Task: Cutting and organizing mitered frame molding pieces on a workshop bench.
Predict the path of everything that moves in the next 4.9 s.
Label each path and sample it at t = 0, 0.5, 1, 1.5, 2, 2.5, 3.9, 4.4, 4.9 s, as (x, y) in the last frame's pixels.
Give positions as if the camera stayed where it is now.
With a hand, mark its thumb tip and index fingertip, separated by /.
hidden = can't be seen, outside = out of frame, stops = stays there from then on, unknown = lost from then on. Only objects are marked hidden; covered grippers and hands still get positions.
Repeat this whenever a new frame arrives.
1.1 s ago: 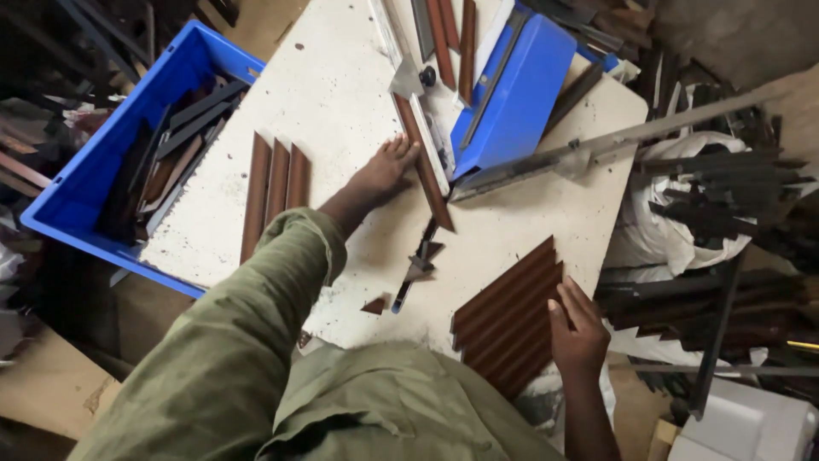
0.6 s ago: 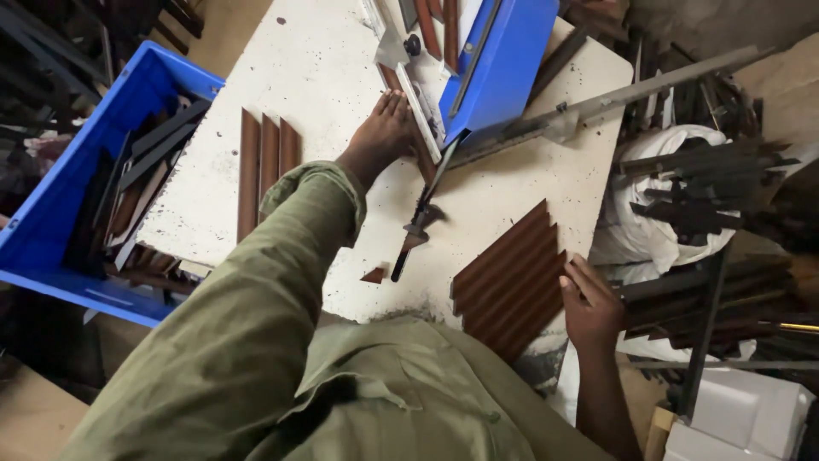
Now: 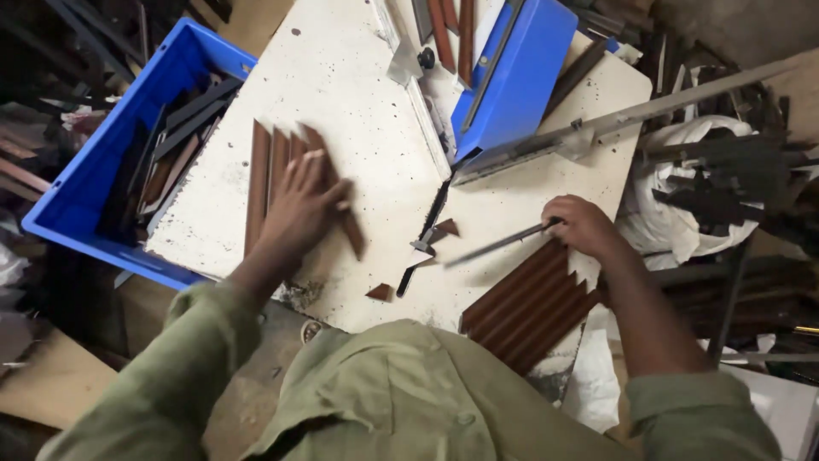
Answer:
brown mitered molding strip: (334, 190) (290, 184) stops
brown mitered molding strip: (502, 243) (430, 164) (427, 151) (425, 144) (322, 180) (308, 173) stops
brown mitered molding strip: (513, 279) (513, 279) (513, 279) (513, 279) (511, 235) (421, 153) (328, 173) stops
brown mitered molding strip: (518, 293) (518, 293) (518, 293) (518, 293) (518, 293) (518, 293) (496, 232) (417, 154) (422, 159)
left hand: (343, 213)/(359, 185) (426, 177)/(420, 145) (423, 177)/(419, 120) (428, 172)/(423, 128) (334, 221)/(344, 194) (418, 171)/(424, 140) (348, 221)/(352, 192) (407, 167)/(417, 135) (425, 184)/(414, 135)
right hand: (550, 235)/(546, 225) (492, 234)/(493, 213) (550, 294)/(553, 278) (547, 284)/(544, 264) (543, 242)/(549, 233) (531, 255)/(531, 240) (534, 249)/(535, 237) (522, 255)/(524, 236) (555, 311)/(558, 296)

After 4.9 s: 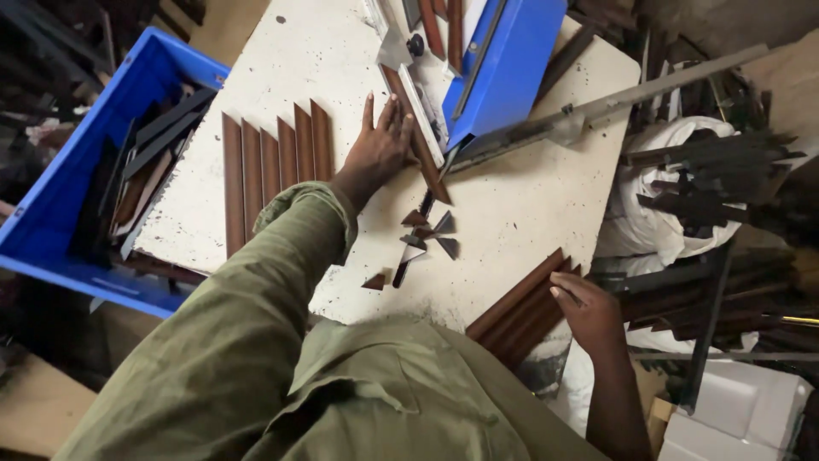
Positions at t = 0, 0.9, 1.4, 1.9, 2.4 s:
brown mitered molding strip: (417, 137) (397, 121) (336, 131) stops
brown mitered molding strip: (514, 295) (507, 250) (433, 179) (419, 135) (415, 128)
left hand: (421, 163)/(408, 112) (423, 153)/(429, 131) (394, 188)/(391, 164) (411, 147)/(413, 110) (418, 158)/(413, 99)
right hand: (553, 289)/(556, 274) (550, 254)/(550, 234) (490, 227)/(491, 209) (545, 276)/(547, 264) (554, 294)/(557, 281)

